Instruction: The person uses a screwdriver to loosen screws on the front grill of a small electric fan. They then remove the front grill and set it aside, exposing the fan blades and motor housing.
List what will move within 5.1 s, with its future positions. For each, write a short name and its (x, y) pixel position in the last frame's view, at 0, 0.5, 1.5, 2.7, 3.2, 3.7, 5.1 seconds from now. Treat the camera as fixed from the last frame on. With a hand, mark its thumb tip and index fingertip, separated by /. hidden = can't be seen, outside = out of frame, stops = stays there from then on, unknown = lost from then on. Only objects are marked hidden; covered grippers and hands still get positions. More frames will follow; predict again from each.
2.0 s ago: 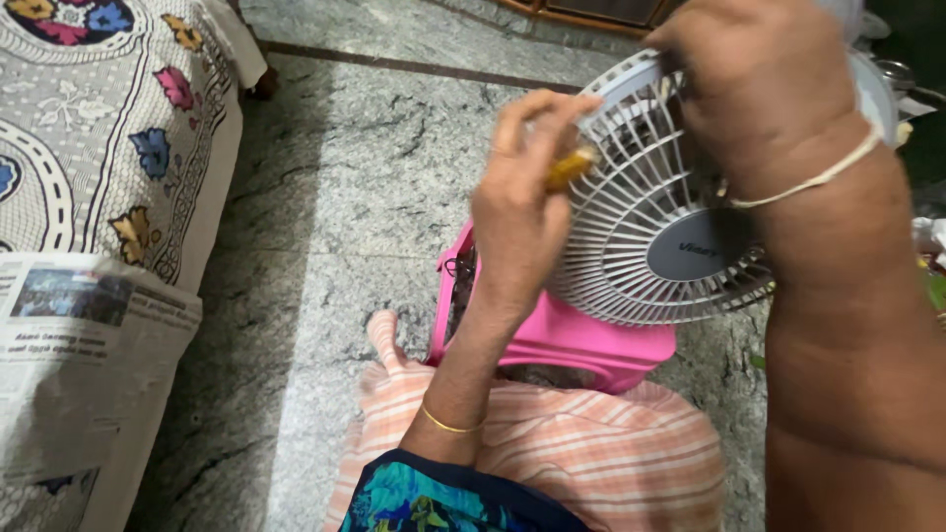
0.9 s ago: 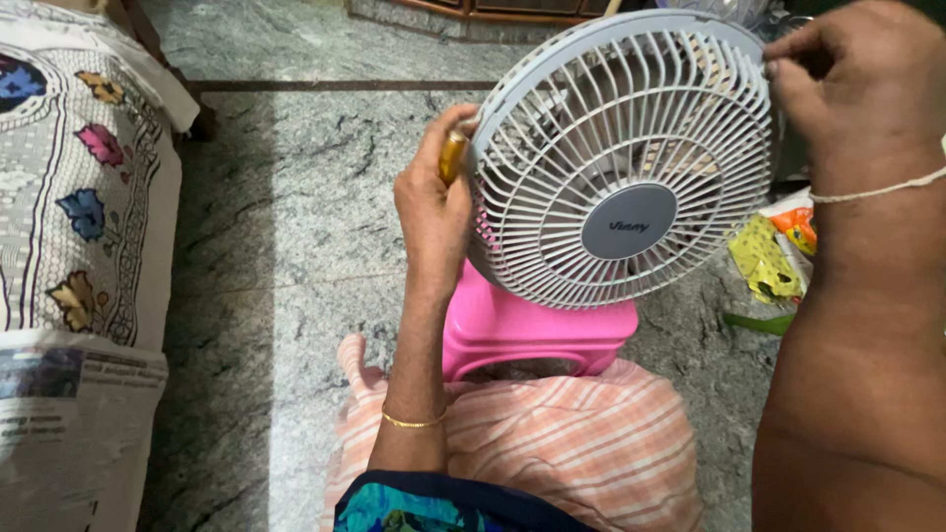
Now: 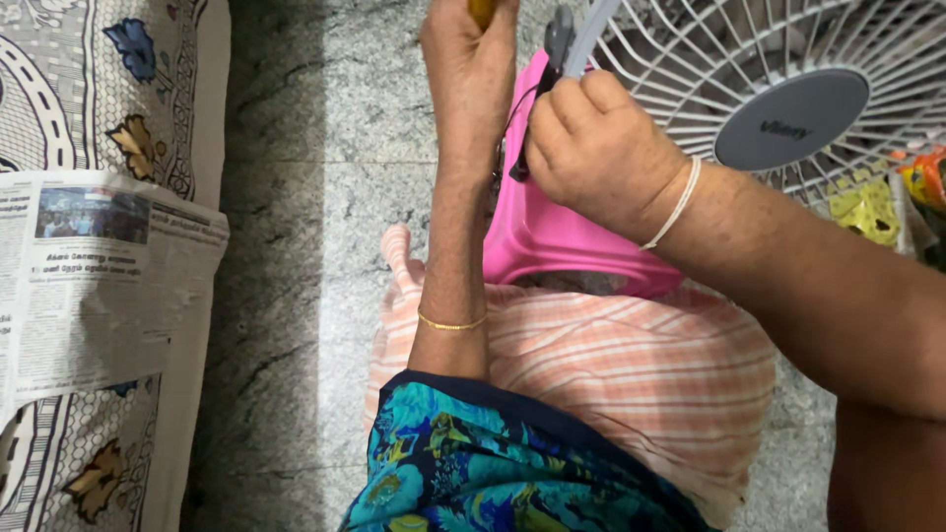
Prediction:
small grey electric fan: (761, 81) (759, 95) (706, 135) (739, 77) (762, 62) (761, 61) (781, 62)
yellow-handled screwdriver: (482, 10) (526, 34) (520, 42) (541, 28) (544, 26) (534, 30) (547, 24)
small white cloth scrap: hidden hidden (771, 244) (852, 176) hidden hidden hidden
left hand: outside/(495, 21) (561, 28)/(552, 38) (560, 30)/(545, 31) (585, 30)/(572, 14) (589, 30)/(571, 14) (574, 35)/(564, 18) (583, 32)/(578, 12)
right hand: (557, 150)/(562, 134) (537, 160)/(546, 150) (779, 238)/(796, 238) (865, 177)/(872, 159) (841, 171)/(849, 155) (746, 197)/(758, 179) (780, 210)/(773, 203)

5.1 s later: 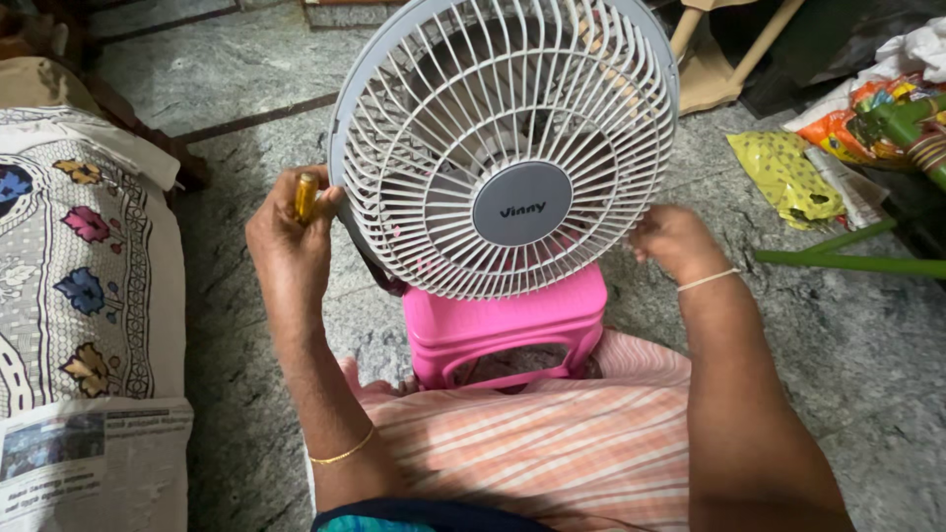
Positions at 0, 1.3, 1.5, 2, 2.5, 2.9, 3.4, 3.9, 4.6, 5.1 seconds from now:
small grey electric fan: (506, 155) (500, 151) (496, 148) (501, 136) (499, 136) (494, 147) (495, 149) (492, 151) stops
small white cloth scrap: hidden (585, 166) (577, 117) (519, 154) (462, 189) (417, 217) (467, 172) (471, 205) (469, 200) (508, 233)
left hand: (339, 191)/(328, 180) (333, 190)/(313, 174) (329, 192)/(314, 175) (326, 191)/(306, 174) stops
right hand: (632, 237)/(626, 232) (573, 159)/(585, 153) (575, 121)/(585, 121) (447, 174)/(424, 175) (437, 207)/(429, 197) (429, 236)/(420, 231) (478, 201)/(471, 186) (473, 205)/(470, 195) (468, 185)/(478, 192) (507, 231)/(521, 222)

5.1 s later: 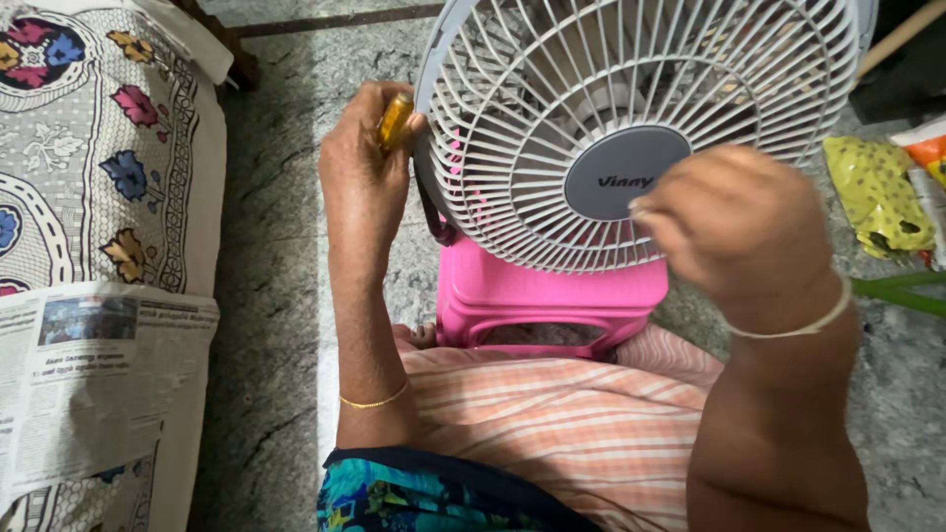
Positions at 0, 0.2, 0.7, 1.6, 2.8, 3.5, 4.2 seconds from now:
small grey electric fan: (628, 111) (636, 108) (642, 96) (636, 110) (640, 107) (639, 102) (637, 97)
small white cloth scrap: (639, 210) (703, 146) (567, 159) (706, 143) (753, 121) (739, 110) hidden
right hand: (637, 207)/(659, 200) (696, 148)/(729, 151) (568, 163)/(580, 168) (718, 142)/(752, 124) (774, 120)/(796, 101) (730, 109)/(747, 97) (646, 143)/(657, 130)

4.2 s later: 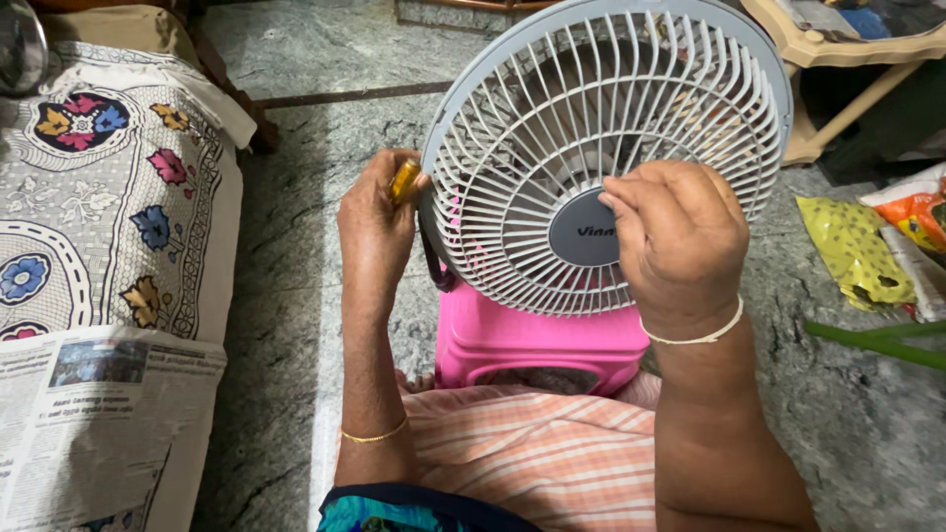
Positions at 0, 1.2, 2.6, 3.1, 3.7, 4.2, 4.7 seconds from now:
small grey electric fan: (603, 160) (606, 160) (592, 173) (599, 184) (621, 185) (607, 191) (615, 193)
yellow-handled screwdriver: (404, 180) (403, 178) (400, 224) (401, 218) (407, 194) (405, 187) (410, 193)
left hand: (425, 177)/(414, 161) (430, 177)/(416, 159) (418, 205)/(395, 173) (415, 200)/(399, 169) (424, 179)/(422, 151) (421, 168)/(425, 145) (427, 171)/(431, 152)
right hand: (608, 195)/(614, 184) (542, 224)/(547, 225) (775, 172)/(775, 167) (749, 184)/(716, 161) (756, 258)/(741, 225) (779, 208)/(746, 180) (665, 144)/(651, 134)

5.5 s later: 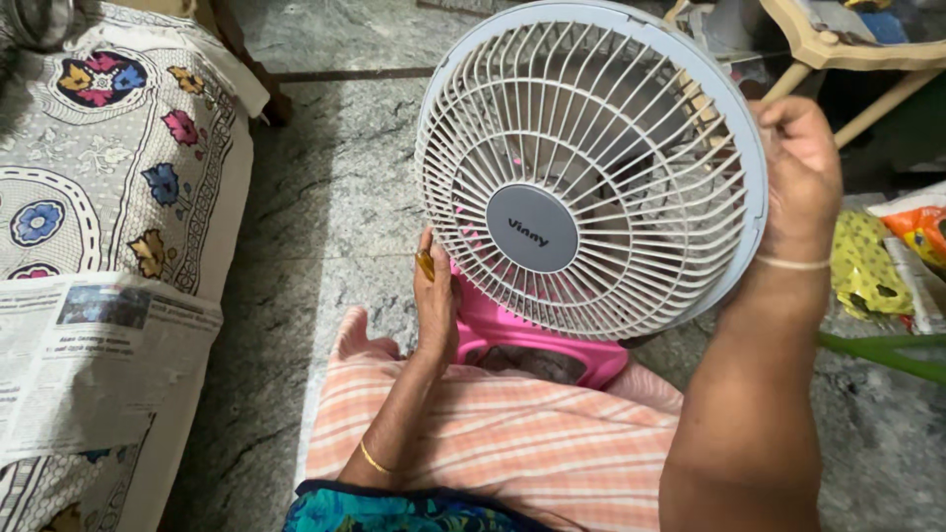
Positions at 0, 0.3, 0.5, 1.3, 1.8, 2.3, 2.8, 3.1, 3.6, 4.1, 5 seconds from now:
small grey electric fan: (588, 177) (591, 189) (603, 193) (634, 198) (606, 189) (587, 203) (596, 202) (596, 193) (597, 187) (590, 189) (621, 210)
yellow-handled screwdriver: (426, 266) (437, 280) (451, 292) (438, 240) (445, 193) (454, 274) (467, 379) (497, 370) (512, 390) (513, 394) (478, 371)
small white cloth scrap: hidden hidden hidden hidden hidden hidden (737, 158) (787, 115) hidden hidden hidden
left hand: (437, 252)/(430, 232) (443, 261)/(455, 243) (458, 281)/(459, 259) (444, 226)/(461, 220) (454, 181)/(474, 205) (401, 235)/(425, 226) (490, 369)/(486, 353) (525, 362)/(500, 346) (521, 381)/(519, 345) (515, 383)/(517, 346) (478, 363)/(477, 328)
right hand: (763, 127)/(761, 127) (691, 116)/(690, 118) (688, 113)/(687, 114) (729, 126)/(737, 120) (663, 164)/(692, 155) (682, 167)/(693, 156) (744, 147)/(744, 150) (799, 108)/(807, 96) (695, 105)/(677, 89) (639, 148)/(624, 140) (691, 188)/(680, 183)

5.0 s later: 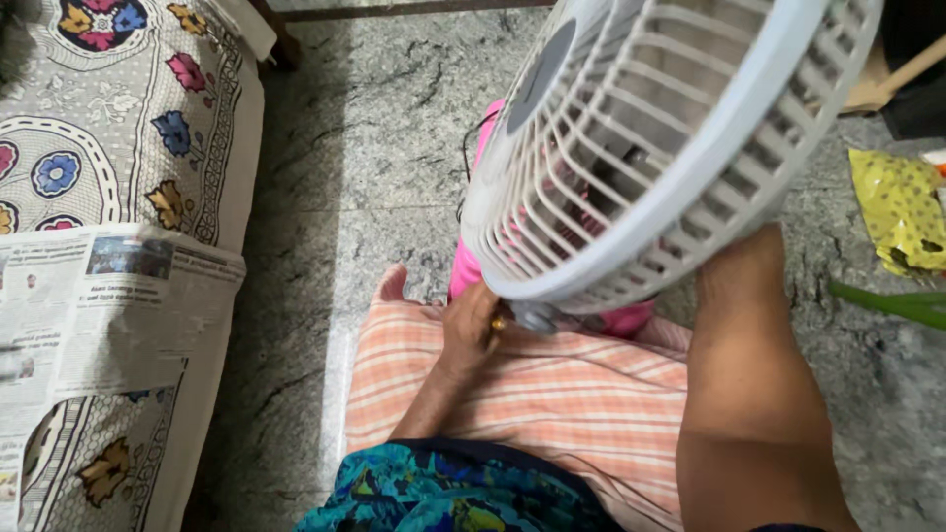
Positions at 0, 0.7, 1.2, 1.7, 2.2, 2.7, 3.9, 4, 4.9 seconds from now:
small grey electric fan: (650, 155) (625, 110) (608, 128) (589, 133) (599, 138) (604, 149) (594, 130) (585, 132) (588, 154)
yellow-handled screwdriver: (497, 322) (455, 156) (451, 158) (443, 165) (445, 169) (437, 171) stops
black power cord: (469, 145) hidden hidden hidden hidden hidden (746, 236) (738, 242) (609, 306)
left hand: (496, 315)/(496, 279) (464, 158)/(463, 144) (464, 155)/(455, 159) (460, 155)/(462, 151) (463, 157)/(458, 159) (459, 159)/(460, 168) (457, 157)/(460, 163) stops
right hand: (729, 130)/(716, 124) (713, 184)/(715, 182) (814, 157)/(814, 149) (689, 161)/(693, 193) (674, 174)/(685, 174) (681, 183)/(667, 187) (766, 210)/(768, 222) (761, 233)/(771, 240) (653, 307)/(666, 309)

